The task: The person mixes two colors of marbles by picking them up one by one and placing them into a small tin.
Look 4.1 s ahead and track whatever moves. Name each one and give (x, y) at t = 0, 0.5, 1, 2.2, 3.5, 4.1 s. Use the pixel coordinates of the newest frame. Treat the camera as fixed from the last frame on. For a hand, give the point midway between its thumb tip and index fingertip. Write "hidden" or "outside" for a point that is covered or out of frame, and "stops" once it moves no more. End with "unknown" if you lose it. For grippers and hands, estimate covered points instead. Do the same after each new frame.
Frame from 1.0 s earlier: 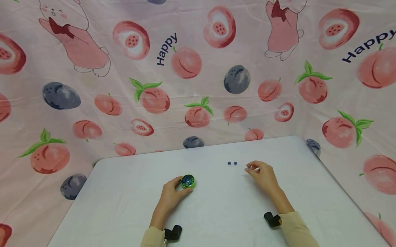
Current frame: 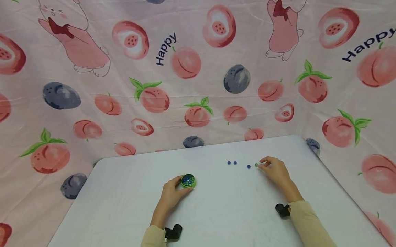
green glass marble: (257, 165) (257, 165) (257, 165) (242, 164) (200, 172) (193, 177)
right hand: (252, 164) (249, 165) (249, 164) (234, 164) (193, 174) (186, 177)

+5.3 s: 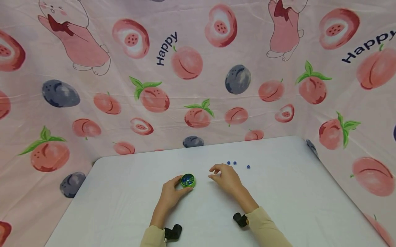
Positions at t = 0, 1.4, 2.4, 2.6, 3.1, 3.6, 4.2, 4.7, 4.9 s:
blue glass marble: (249, 167) (249, 167) (249, 167) (248, 166) (247, 167) (237, 166) (223, 169) (213, 171) (210, 171)
right hand: (203, 173) (238, 163) (241, 166) (241, 168) (240, 168) (230, 166) (216, 170) (205, 172) (203, 172)

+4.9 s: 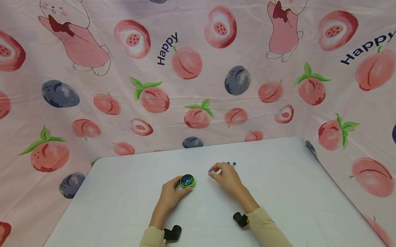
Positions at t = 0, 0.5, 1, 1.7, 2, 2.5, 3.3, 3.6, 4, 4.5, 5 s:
blue glass marble: (210, 172) (202, 174) (194, 177) hidden hidden hidden hidden hidden hidden hidden hidden
right hand: (202, 173) (196, 174) (187, 176) (186, 176) (191, 175) (203, 171) (221, 167) (224, 167) (227, 165) stops

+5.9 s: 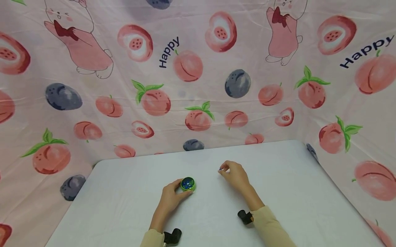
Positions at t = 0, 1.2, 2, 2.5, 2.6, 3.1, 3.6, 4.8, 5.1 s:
blue glass marble: (220, 170) (193, 180) hidden hidden hidden hidden hidden hidden hidden
right hand: (212, 170) (186, 179) (186, 179) (195, 176) (198, 175) (213, 169) (220, 166) stops

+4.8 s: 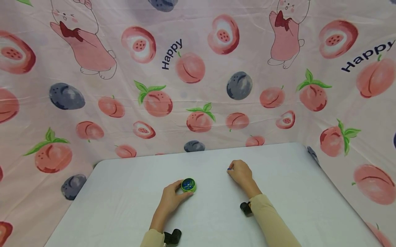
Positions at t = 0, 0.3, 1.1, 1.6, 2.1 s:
blue glass marble: (230, 169) (230, 169) (224, 170) (215, 172) (205, 177)
right hand: (222, 170) (222, 170) (217, 171) (208, 173) (198, 178)

